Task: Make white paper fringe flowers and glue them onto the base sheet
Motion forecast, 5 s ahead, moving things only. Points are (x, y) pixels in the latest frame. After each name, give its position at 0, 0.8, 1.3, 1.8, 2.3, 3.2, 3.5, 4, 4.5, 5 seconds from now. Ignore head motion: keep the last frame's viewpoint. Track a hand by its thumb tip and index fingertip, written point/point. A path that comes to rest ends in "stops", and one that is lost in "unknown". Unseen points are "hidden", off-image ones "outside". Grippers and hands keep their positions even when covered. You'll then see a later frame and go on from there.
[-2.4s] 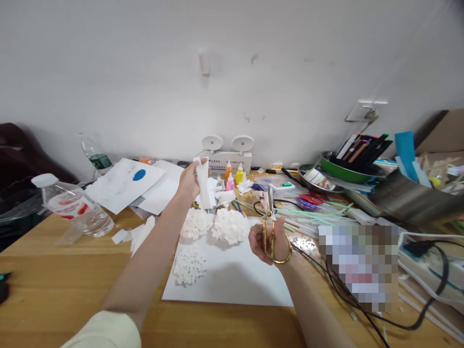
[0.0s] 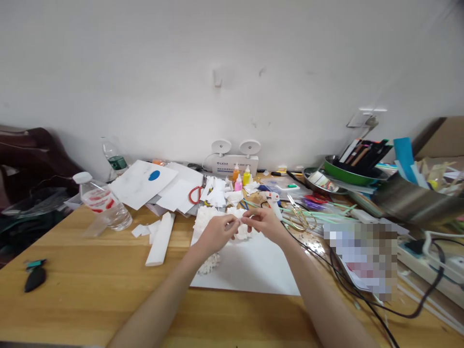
narrow white paper strip: (241, 221) (236, 234) stops
left hand: (241, 222)/(239, 233) (233, 234)/(232, 240) (230, 231)/(229, 237) (230, 231)/(231, 235) (231, 231)/(235, 232) (231, 233)/(233, 236) (232, 234)/(236, 236) (232, 236)/(238, 236) (234, 235)/(238, 239) (234, 233)/(240, 233)
right hand: (240, 220)/(241, 222) (237, 232)/(239, 234) (237, 232)/(239, 233) (236, 234)/(237, 234) (236, 233)/(237, 234) (236, 234)/(236, 236) (236, 233)/(237, 235) stops

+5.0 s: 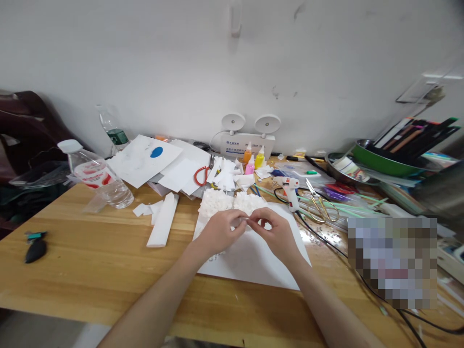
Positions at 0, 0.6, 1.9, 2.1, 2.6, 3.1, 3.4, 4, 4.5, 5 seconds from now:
left hand: (246, 221)/(251, 221) (249, 224)/(248, 226) (244, 228)/(244, 230) (245, 228)/(243, 231) (245, 220)/(246, 223) (245, 221)/(244, 225) (244, 220)/(244, 223) (245, 222)/(249, 222) (246, 223)/(252, 221) (247, 220)/(251, 218)

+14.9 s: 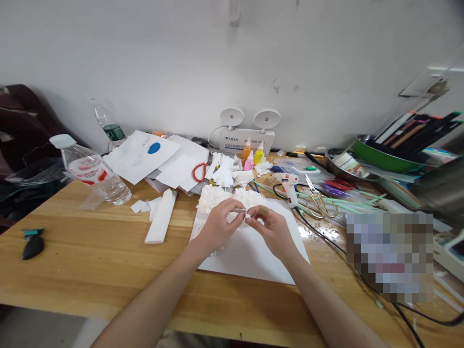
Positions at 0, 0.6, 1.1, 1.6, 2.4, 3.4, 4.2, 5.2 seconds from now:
white hot glue gun: (289, 184) (289, 184) (289, 184) (289, 184) (289, 184) (289, 184) (289, 184) (304, 177)
left hand: (244, 212)/(247, 215) (245, 215)/(253, 216) (247, 215)/(250, 201) (245, 211)/(248, 212) (247, 213)/(254, 211) (248, 219)/(253, 207) (251, 217)/(251, 213) (243, 213)/(242, 211)
right hand: (248, 218)/(249, 218) (250, 215)/(253, 212) (252, 213)/(252, 211) (248, 218)/(249, 217) (251, 216)/(254, 212) (251, 221)/(251, 211) (255, 216)/(255, 215) (290, 183)/(293, 182)

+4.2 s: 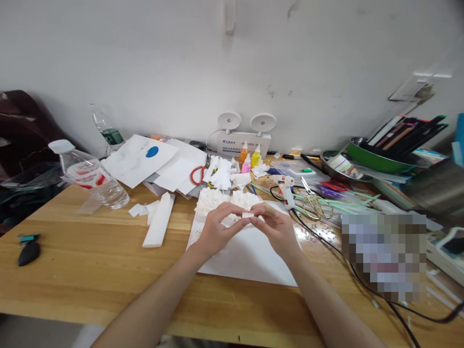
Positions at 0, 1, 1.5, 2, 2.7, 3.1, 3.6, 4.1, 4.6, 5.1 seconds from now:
narrow white paper strip: (247, 215) (239, 211) (228, 199) (231, 201) stops
white hot glue gun: (285, 186) (299, 179) (293, 201) (280, 209) stops
left hand: (248, 219)/(248, 216) (240, 215)/(239, 214) (228, 202)/(229, 201) (230, 202)/(230, 203) (230, 203)/(231, 201) (231, 204)/(232, 203) (231, 204)/(232, 205) (230, 203)/(231, 201) stops
right hand: (252, 218)/(252, 217) (286, 185)/(290, 184) (277, 213)/(274, 215) (268, 221)/(268, 230) (266, 227)/(269, 234) stops

